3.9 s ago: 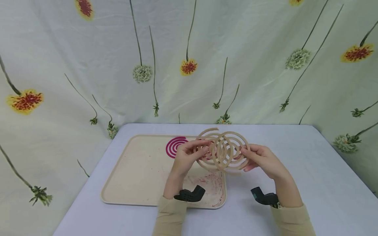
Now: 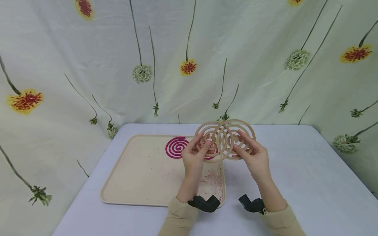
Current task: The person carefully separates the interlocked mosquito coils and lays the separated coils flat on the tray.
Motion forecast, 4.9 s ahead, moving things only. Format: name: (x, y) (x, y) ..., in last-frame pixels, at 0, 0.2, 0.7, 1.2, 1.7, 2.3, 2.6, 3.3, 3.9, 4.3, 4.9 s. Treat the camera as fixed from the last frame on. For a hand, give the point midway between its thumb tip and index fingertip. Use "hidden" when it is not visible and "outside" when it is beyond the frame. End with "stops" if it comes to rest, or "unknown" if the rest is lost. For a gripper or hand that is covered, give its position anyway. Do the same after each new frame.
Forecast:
beige mosquito coil: (213, 141) (212, 139) (215, 161) (212, 147) (213, 134) (212, 150) (213, 142) (209, 129) (211, 154) (215, 144) (224, 136)
beige mosquito coil: (236, 140) (235, 138) (238, 159) (237, 147) (238, 134) (235, 158) (237, 151) (235, 136) (239, 168) (237, 155) (236, 140)
left hand: (200, 136) (198, 134) (200, 157) (199, 145) (199, 135) (199, 146) (200, 141) (197, 134) (198, 152) (204, 141) (208, 138)
right hand: (228, 139) (227, 140) (231, 158) (229, 147) (228, 137) (233, 152) (233, 148) (232, 136) (235, 158) (234, 147) (239, 136)

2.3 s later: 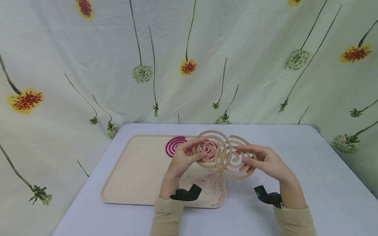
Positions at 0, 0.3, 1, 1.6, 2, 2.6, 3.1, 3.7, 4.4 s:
beige mosquito coil: (211, 150) (213, 142) (209, 129) (211, 154) (215, 144) (224, 136) (218, 164) (212, 138) (216, 154)
beige mosquito coil: (235, 158) (236, 151) (235, 136) (239, 168) (236, 155) (236, 140) (233, 167) (232, 140) (234, 164)
left hand: (199, 146) (199, 141) (197, 133) (198, 151) (203, 141) (208, 138) (205, 155) (198, 136) (203, 150)
right hand: (233, 151) (232, 148) (232, 136) (234, 158) (233, 146) (239, 135) (233, 158) (236, 139) (237, 157)

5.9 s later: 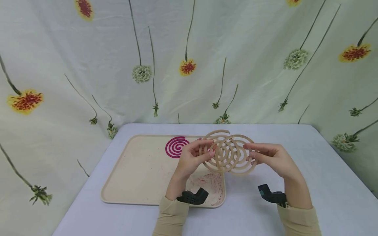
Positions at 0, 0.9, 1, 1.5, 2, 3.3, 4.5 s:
beige mosquito coil: (219, 151) (213, 145) (213, 146) (211, 141) (211, 142) (177, 151) (175, 175)
beige mosquito coil: (236, 155) (232, 147) (232, 148) (234, 134) (231, 141) (213, 152) (207, 174)
left hand: (205, 148) (198, 143) (199, 143) (198, 142) (196, 142) (163, 148) (164, 170)
right hand: (241, 150) (235, 144) (236, 145) (240, 135) (238, 134) (221, 149) (211, 164)

